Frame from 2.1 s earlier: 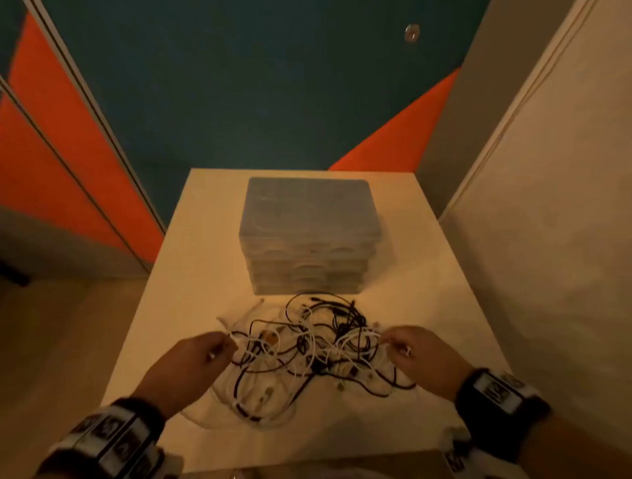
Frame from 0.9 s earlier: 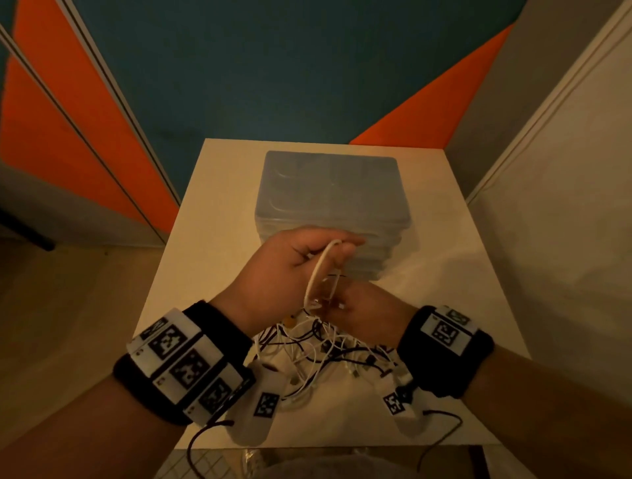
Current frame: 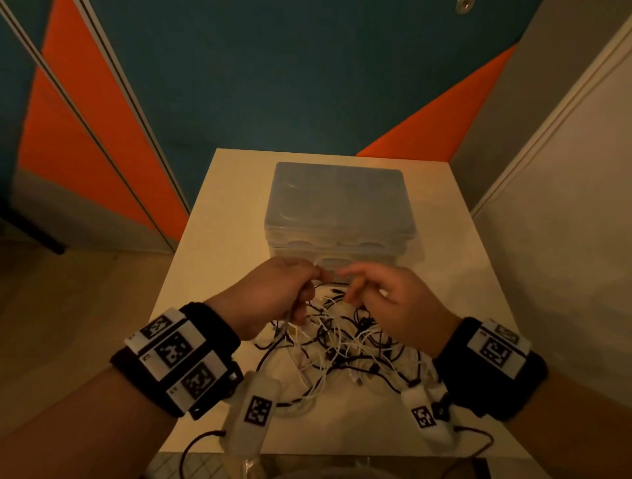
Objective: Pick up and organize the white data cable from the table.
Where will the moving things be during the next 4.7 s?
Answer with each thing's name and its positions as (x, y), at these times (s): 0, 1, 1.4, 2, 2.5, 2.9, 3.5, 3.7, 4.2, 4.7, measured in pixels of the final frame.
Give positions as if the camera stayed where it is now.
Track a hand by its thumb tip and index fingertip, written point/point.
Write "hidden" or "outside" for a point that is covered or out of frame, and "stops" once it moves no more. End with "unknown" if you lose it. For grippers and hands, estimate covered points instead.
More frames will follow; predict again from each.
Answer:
white USB data cable: (329, 283) (305, 292) (272, 315) (321, 313) (307, 309) (329, 323) (340, 284) (347, 309) (250, 326) (347, 289)
tangle of black and white cables: (336, 344) (336, 344) (313, 349) (330, 357) (338, 355) (338, 360) (337, 366) stops
left hand: (319, 269)/(332, 283) (305, 254)/(327, 267) (249, 203)/(266, 220) (309, 295)/(303, 303) (312, 347)/(288, 356) (308, 332)/(295, 342) (292, 286)/(292, 301) (282, 265)/(284, 278) (250, 198)/(267, 230) (359, 282)/(364, 304)
right hand: (363, 285)/(330, 271) (330, 330)/(303, 313) (347, 361)/(343, 363) (360, 324)/(352, 337) (361, 331)/(354, 342) (360, 335)/(340, 294) (382, 261)/(371, 265) (408, 259)/(405, 278) (396, 336)/(386, 284) (342, 261)/(323, 262)

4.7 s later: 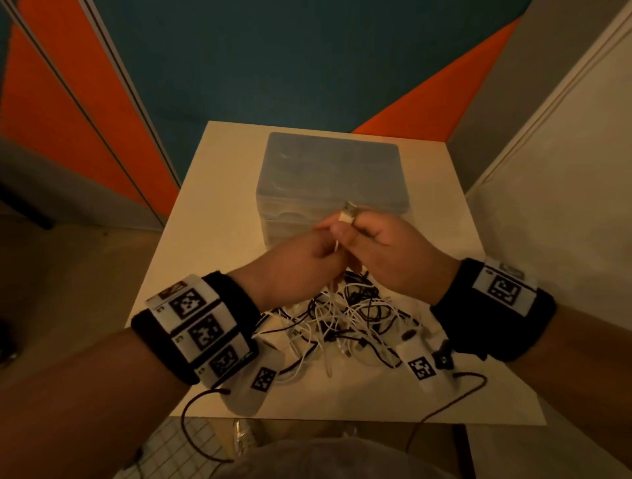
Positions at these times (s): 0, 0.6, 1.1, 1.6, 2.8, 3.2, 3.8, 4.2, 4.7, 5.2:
white USB data cable: (338, 252) (364, 240) (463, 215) (451, 238) (427, 173) (407, 232) (353, 302) (321, 296) (351, 267) (277, 295)
tangle of black and white cables: (331, 324) (338, 317) (335, 314) (361, 324) (342, 315) (322, 316) stops
left hand: (349, 247)/(354, 268) (319, 299)/(326, 292) (327, 286)/(313, 257) (407, 258)/(402, 263) (350, 304)/(343, 315) (396, 307)/(413, 286) (300, 372)/(277, 374) (256, 351)/(268, 335) (366, 247)/(376, 236) (277, 164)/(312, 191)
right hand: (333, 222)/(314, 225) (515, 71)/(459, 112) (559, 20)/(496, 70) (576, 36)/(505, 82) (517, 39)/(466, 77) (401, 174)/(390, 210) (394, 331)/(428, 329) (393, 267)/(377, 272) (338, 247)/(339, 277) (347, 261)/(331, 267)

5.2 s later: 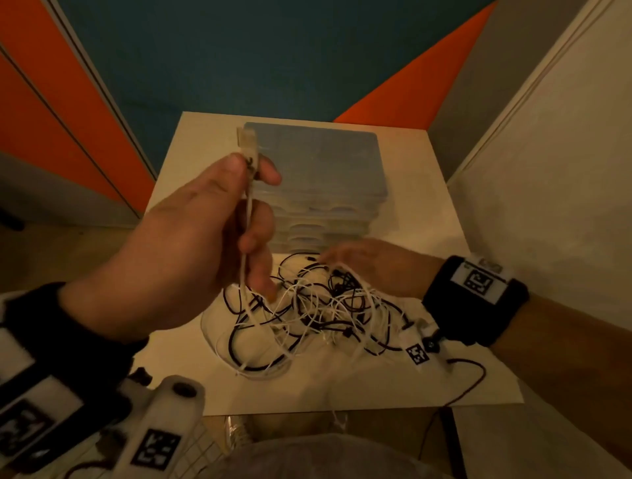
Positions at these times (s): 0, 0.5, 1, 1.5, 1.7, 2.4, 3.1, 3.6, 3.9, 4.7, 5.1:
white USB data cable: (245, 296) (212, 309) (193, 376) (221, 375) (228, 370) (167, 400) (185, 385) (202, 333) (190, 317) (217, 311) (257, 331)
thin white USB data cable: hidden hidden hidden hidden hidden (235, 324) (235, 254) (276, 202) (294, 190) (378, 205) (282, 267)
left hand: (239, 156)/(280, 183) (242, 170)/(277, 198) (252, 239)/(275, 265) (246, 240)/(250, 255) (238, 248)/(243, 264) (176, 261)/(195, 282) (211, 262)/(210, 267) (228, 215)/(221, 247) (180, 175)/(151, 208) (236, 209)/(257, 222) (274, 195)/(300, 191)
right hand: (327, 255)/(311, 261) (335, 416)/(317, 404) (332, 428)/(317, 423) (342, 271)/(338, 275) (344, 252)/(340, 256) (243, 319)/(232, 319) (253, 246)/(251, 246) (334, 219)/(323, 220) (398, 207)/(395, 215) (376, 181)/(351, 173) (293, 250)/(271, 262)

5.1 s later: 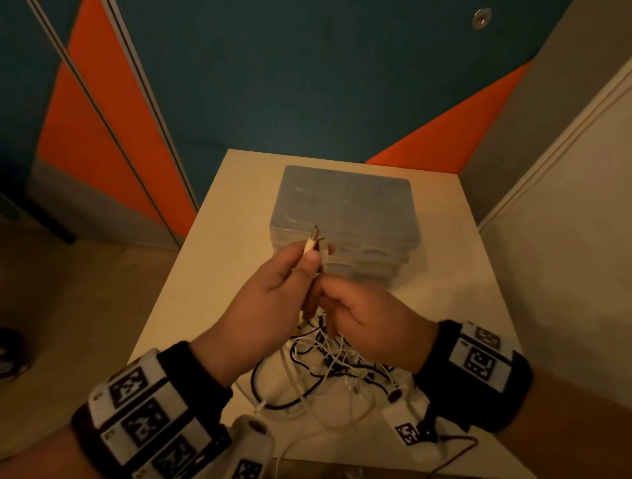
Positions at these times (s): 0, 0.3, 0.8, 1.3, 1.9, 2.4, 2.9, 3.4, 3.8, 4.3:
white USB data cable: (291, 380) (293, 362) (229, 364) (237, 402) (282, 385) (288, 355) (246, 367) (244, 371) (263, 429) (275, 400)
thin white USB data cable: (318, 316) (310, 323) (315, 311) (355, 282) (366, 240) (344, 271) (355, 246) (289, 367) (295, 380) (301, 403)
left hand: (317, 249)/(340, 245) (304, 247)/(324, 267) (240, 213)/(254, 252) (305, 276)/(273, 297) (347, 273)/(350, 300) (306, 198)/(326, 229) (302, 253)/(293, 283) (293, 251)/(265, 280) (327, 275)/(298, 315) (321, 250)/(322, 296)
right hand: (328, 298)/(307, 310) (307, 305)/(300, 311) (366, 302)/(353, 304) (406, 271)/(406, 292) (373, 271)/(349, 261) (324, 317)/(310, 312) (404, 248)/(385, 226) (416, 414)/(392, 417) (406, 468)/(384, 394) (327, 372)/(288, 377)

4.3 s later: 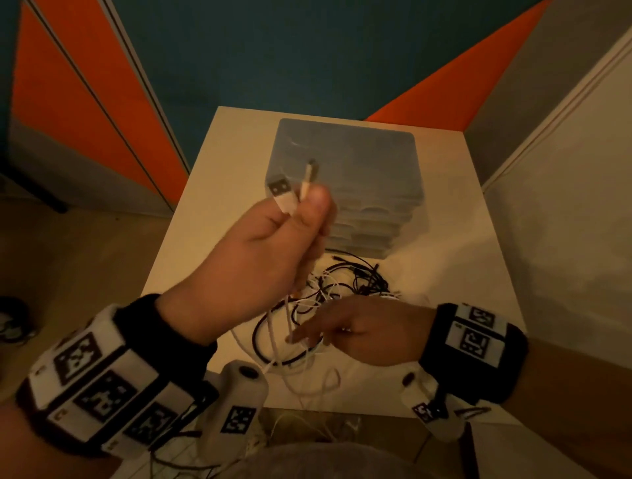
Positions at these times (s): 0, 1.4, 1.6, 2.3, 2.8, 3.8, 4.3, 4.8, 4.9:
white USB data cable: (274, 351) (284, 321) (294, 325) (289, 302) (268, 337) (301, 325) (301, 348) stops
thin white USB data cable: (301, 356) (318, 275) (327, 280) (299, 293) (299, 323) (315, 335) (340, 279) (346, 283) (349, 287)
left hand: (320, 192)/(322, 245) (315, 203)/(330, 217) (327, 207)/(340, 226) (299, 139)/(303, 196) (336, 235)/(336, 243) (338, 176)/(326, 217) (362, 278)/(341, 281) (367, 287)/(344, 294) (357, 288)/(343, 295)
right hand: (327, 328)/(288, 333) (330, 224)/(319, 233) (330, 222)/(318, 237) (332, 286)/(335, 293) (340, 275)/(354, 286) (351, 293)/(355, 295) (363, 280)/(356, 278) (364, 287)/(357, 283) (367, 292)/(357, 284)

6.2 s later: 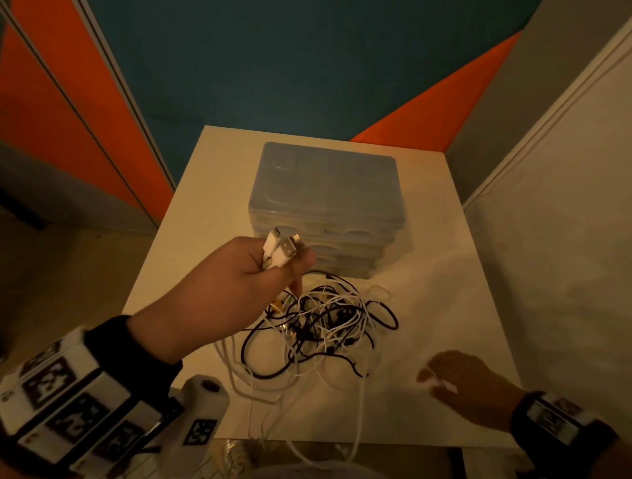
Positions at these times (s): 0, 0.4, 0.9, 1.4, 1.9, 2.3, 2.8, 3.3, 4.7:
white USB data cable: (232, 370) (259, 375) (259, 375) (278, 391) (272, 395) (252, 382) (199, 392) (119, 418) (262, 386)
thin white USB data cable: (249, 375) (274, 370) (279, 377) (295, 385) (299, 388) (279, 379) (232, 386) (159, 402) (277, 380)
tangle of black and white cables: (321, 321) (321, 321) (321, 321) (321, 321) (321, 321) (330, 328) (302, 329) (244, 348) (287, 336)
left hand: (310, 251)/(299, 292) (326, 249)/(328, 295) (305, 235)/(300, 280) (339, 289)/(336, 331) (324, 290)/(318, 328) (299, 274)/(298, 310) (225, 276)/(239, 308) (133, 295)/(159, 323) (340, 304)/(324, 337)
right hand: (424, 388)/(418, 384) (449, 429)/(436, 427) (387, 457)/(396, 463) outside/(375, 469) (390, 343)/(379, 343) (377, 331)/(378, 328) (369, 290)/(362, 285) (233, 306)/(224, 310) (321, 249)/(292, 274)

